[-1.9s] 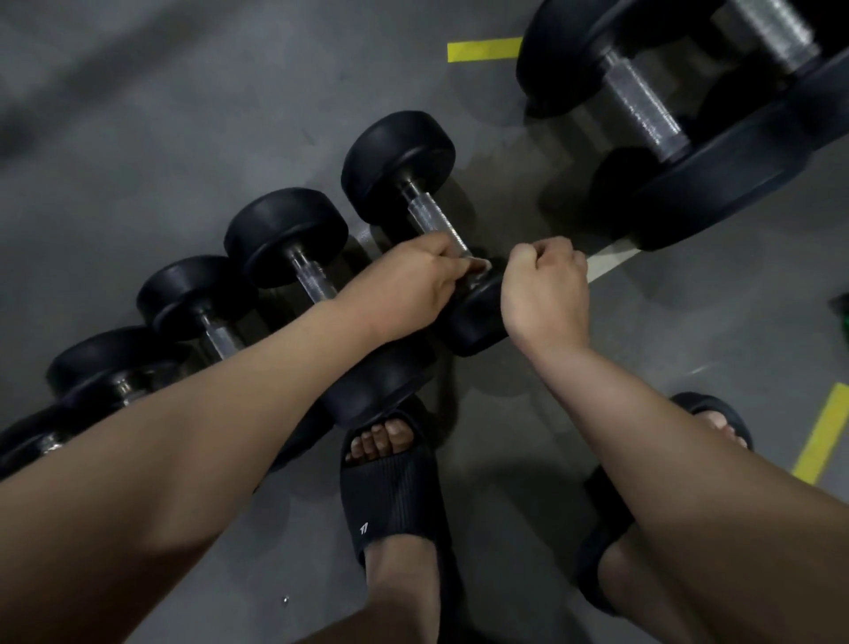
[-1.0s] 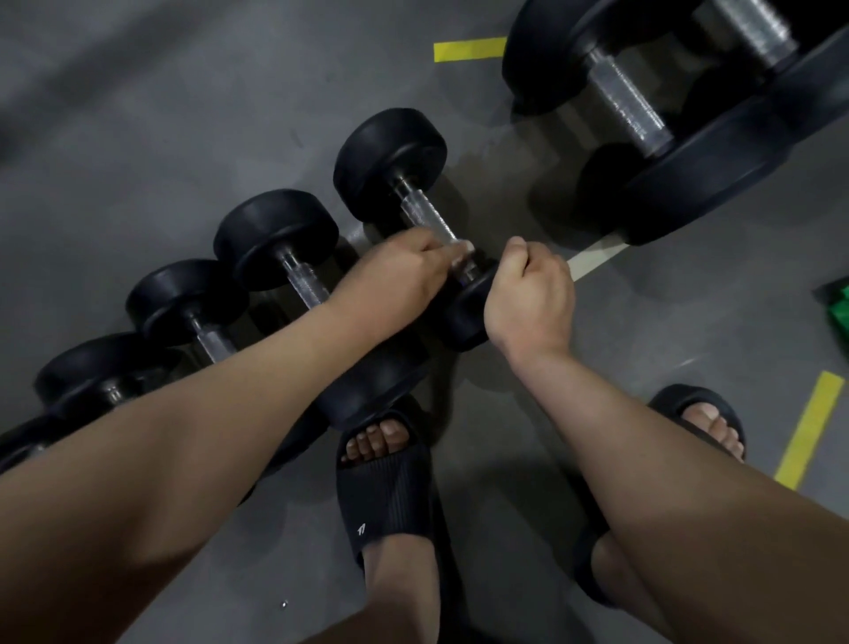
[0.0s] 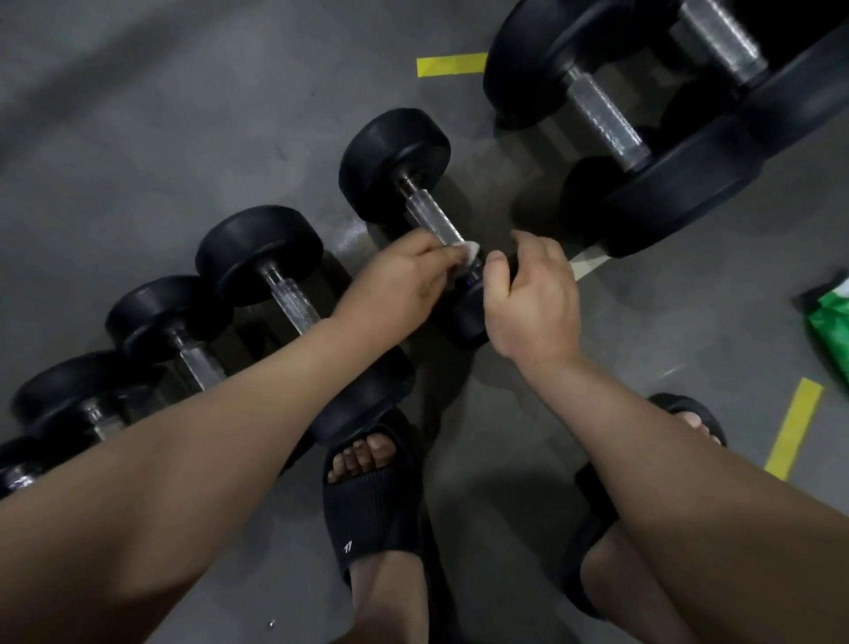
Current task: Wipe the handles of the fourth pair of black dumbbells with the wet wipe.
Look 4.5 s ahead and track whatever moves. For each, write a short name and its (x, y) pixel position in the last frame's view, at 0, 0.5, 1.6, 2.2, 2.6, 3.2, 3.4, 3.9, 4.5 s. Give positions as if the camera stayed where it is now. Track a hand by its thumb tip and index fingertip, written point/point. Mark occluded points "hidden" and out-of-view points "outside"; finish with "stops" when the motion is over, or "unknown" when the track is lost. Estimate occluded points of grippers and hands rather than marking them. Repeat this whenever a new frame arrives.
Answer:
small black dumbbell with chrome handle: (436, 223) (437, 225) (441, 235) stops
crumpled white wet wipe: (468, 254) (460, 244) (426, 219) (425, 202) (443, 226) (436, 231) (433, 197) (438, 237) (425, 211)
left hand: (451, 268)/(462, 251) (440, 250)/(458, 230) (413, 225)/(418, 182) (401, 213)/(413, 190) (417, 225)/(424, 218) (428, 238)/(439, 215) (423, 201)/(422, 198) (416, 243)/(431, 223) (393, 216)/(421, 175)
right hand: (501, 251)/(517, 237) (445, 313)/(539, 231) (440, 326)/(533, 240) (436, 328)/(531, 242) stops

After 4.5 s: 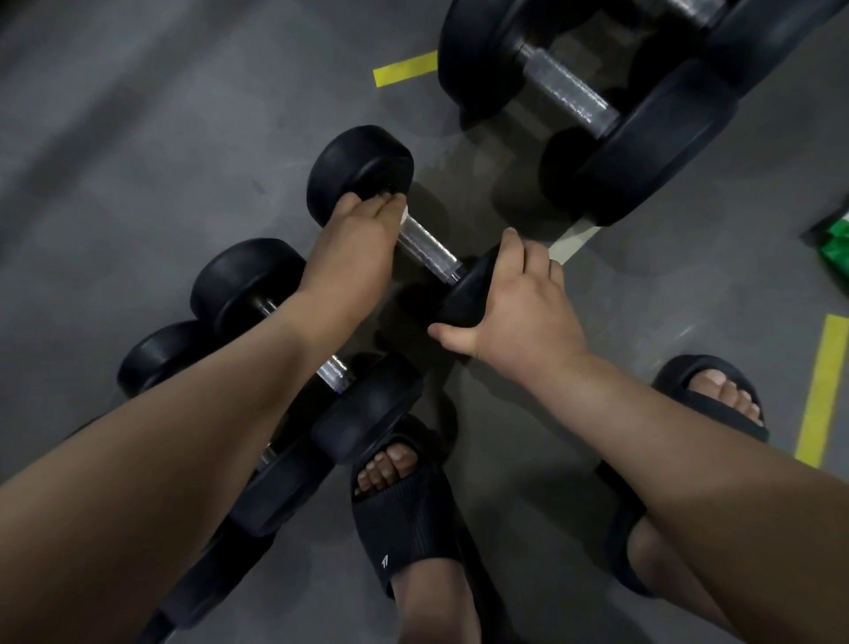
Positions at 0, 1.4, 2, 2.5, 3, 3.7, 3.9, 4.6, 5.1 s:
small black dumbbell with chrome handle: (418, 240) (414, 230) (428, 221) (443, 208) stops
crumpled white wet wipe: (403, 216) (464, 251) (464, 252) (456, 214) (437, 190) (421, 174) (469, 226) (451, 203) (478, 229)
left hand: (372, 227)/(393, 182) (439, 268)/(466, 253) (450, 270)/(463, 265) (441, 233)/(454, 219) (451, 200)/(437, 208) (395, 196)/(400, 158) (454, 238)/(456, 227) (449, 203)/(443, 203) (467, 230)/(461, 235)
right hand: (429, 331)/(512, 228) (435, 328)/(512, 229) (460, 299)/(524, 217) (474, 305)/(548, 205) (471, 308)/(544, 207) (468, 310)/(544, 210) (467, 311)/(542, 213) (465, 313)/(541, 208) (471, 313)/(539, 205)

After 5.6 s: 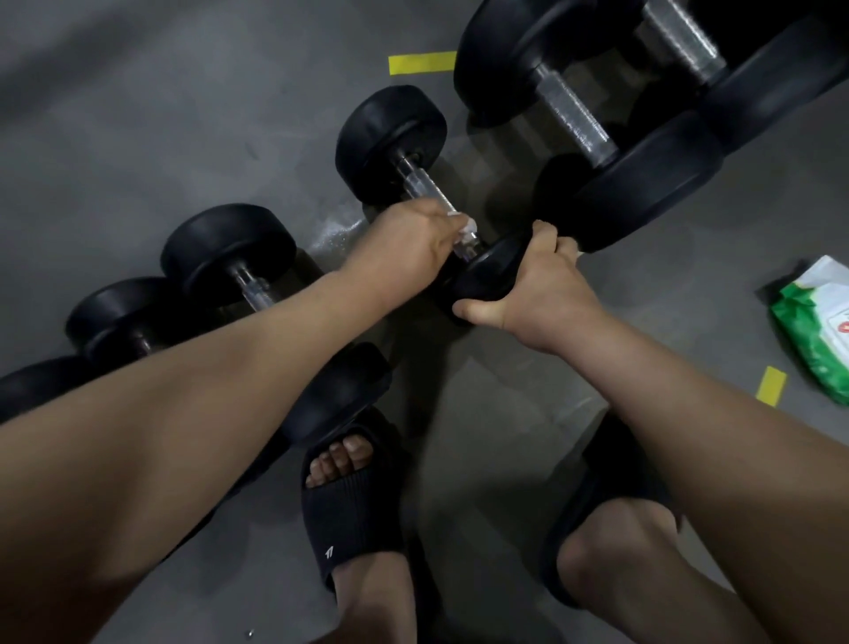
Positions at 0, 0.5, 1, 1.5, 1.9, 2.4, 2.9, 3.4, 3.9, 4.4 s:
small black dumbbell with chrome handle: (439, 210) (442, 206) (454, 199) (460, 194) stops
crumpled white wet wipe: (466, 228) (461, 218) (474, 212) (477, 200) (457, 178) (458, 166) (445, 149) (484, 209) (444, 164) (438, 170)
left hand: (450, 231)/(459, 217) (458, 217)/(459, 207) (466, 215)/(472, 197) (472, 208)/(478, 198) (450, 176)/(449, 175) (437, 180)/(445, 163) (419, 171)/(425, 145) (473, 218)/(477, 211) (445, 163)/(446, 174) (439, 173)/(436, 182)
right hand: (456, 310)/(533, 220) (462, 301)/(540, 220) (462, 298)/(557, 216) (471, 291)/(555, 219) stops

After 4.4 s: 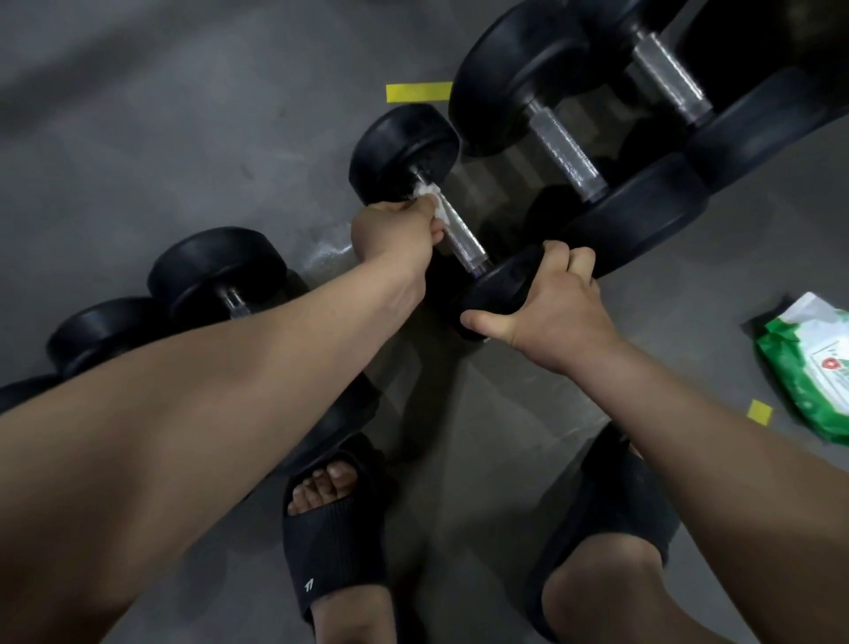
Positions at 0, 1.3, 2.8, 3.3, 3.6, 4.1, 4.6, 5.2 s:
crumpled white wet wipe: (430, 199) (427, 192) (468, 260) (430, 223) (430, 215) (429, 214) (417, 212) (440, 238)
left hand: (430, 202)/(428, 211) (434, 191)/(426, 197) (472, 266)/(458, 270) (436, 226)/(426, 224) (435, 222)/(428, 220) (435, 222)/(427, 216) (427, 224)/(434, 207) (442, 248)/(439, 243)

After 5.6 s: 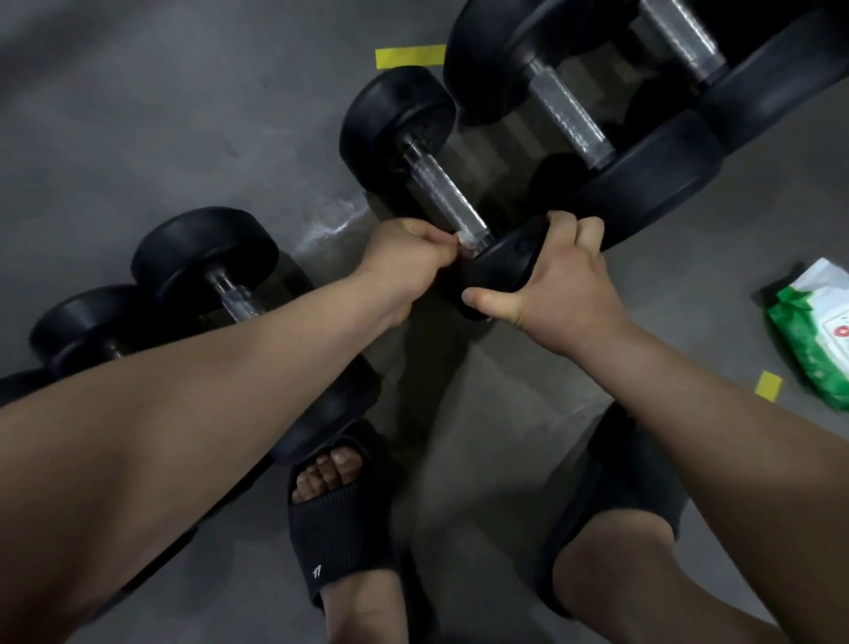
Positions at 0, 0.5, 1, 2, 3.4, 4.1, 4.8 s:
crumpled white wet wipe: (464, 242) (434, 200) (442, 163) (432, 199) (447, 160) (440, 157) (420, 157)
left hand: (454, 255)/(457, 250) (436, 204)/(431, 196) (438, 165)/(435, 150) (411, 197)/(415, 192) (366, 186)/(364, 109) (365, 189)/(367, 108) (360, 145)/(365, 105)
right hand: (464, 297)/(546, 217) (463, 298)/(546, 219) (462, 298)/(546, 220) (421, 194)/(440, 195) (446, 151)/(458, 148) (433, 154)/(438, 155) (446, 148)/(438, 148)

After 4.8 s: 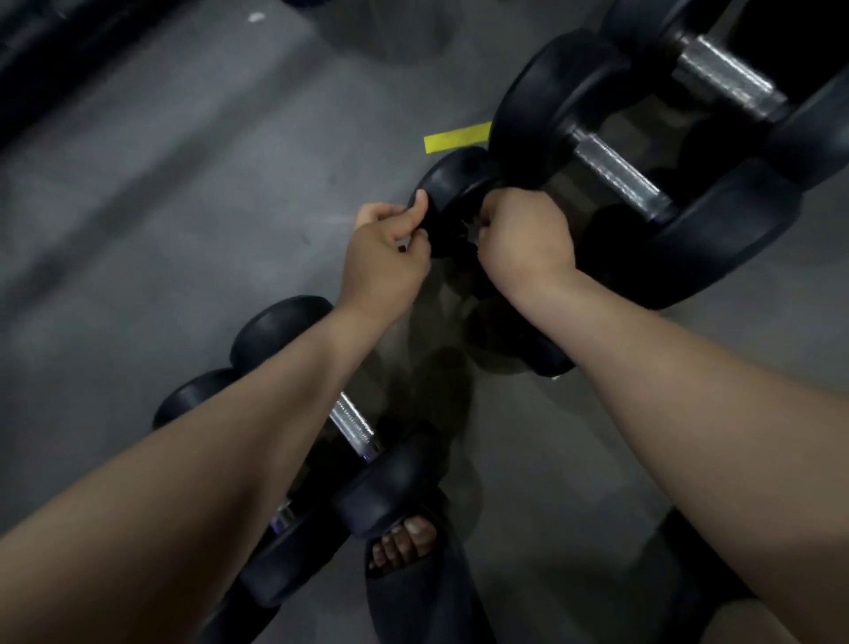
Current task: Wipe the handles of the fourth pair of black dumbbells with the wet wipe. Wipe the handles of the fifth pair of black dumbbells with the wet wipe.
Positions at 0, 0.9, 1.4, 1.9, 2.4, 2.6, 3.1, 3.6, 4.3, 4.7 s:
crumpled white wet wipe: (472, 232) (512, 241) (539, 263) (488, 236) (492, 245) (493, 249) (504, 272) (446, 433) outside outside
left hand: (417, 231)/(419, 196) (437, 215)/(421, 197) (438, 215)/(420, 197) (403, 252)/(417, 204) (402, 267)/(419, 203) (413, 272)/(418, 204) (409, 273)/(413, 224) (293, 482)/(326, 473) outside outside
right hand: (496, 223)/(488, 222) (518, 244)/(515, 255) (518, 274)/(544, 269) (495, 228)/(500, 237) (511, 281)/(512, 275) (501, 241)/(497, 238) (510, 261)/(512, 258) (456, 425)/(446, 426) outside outside/(33, 615)

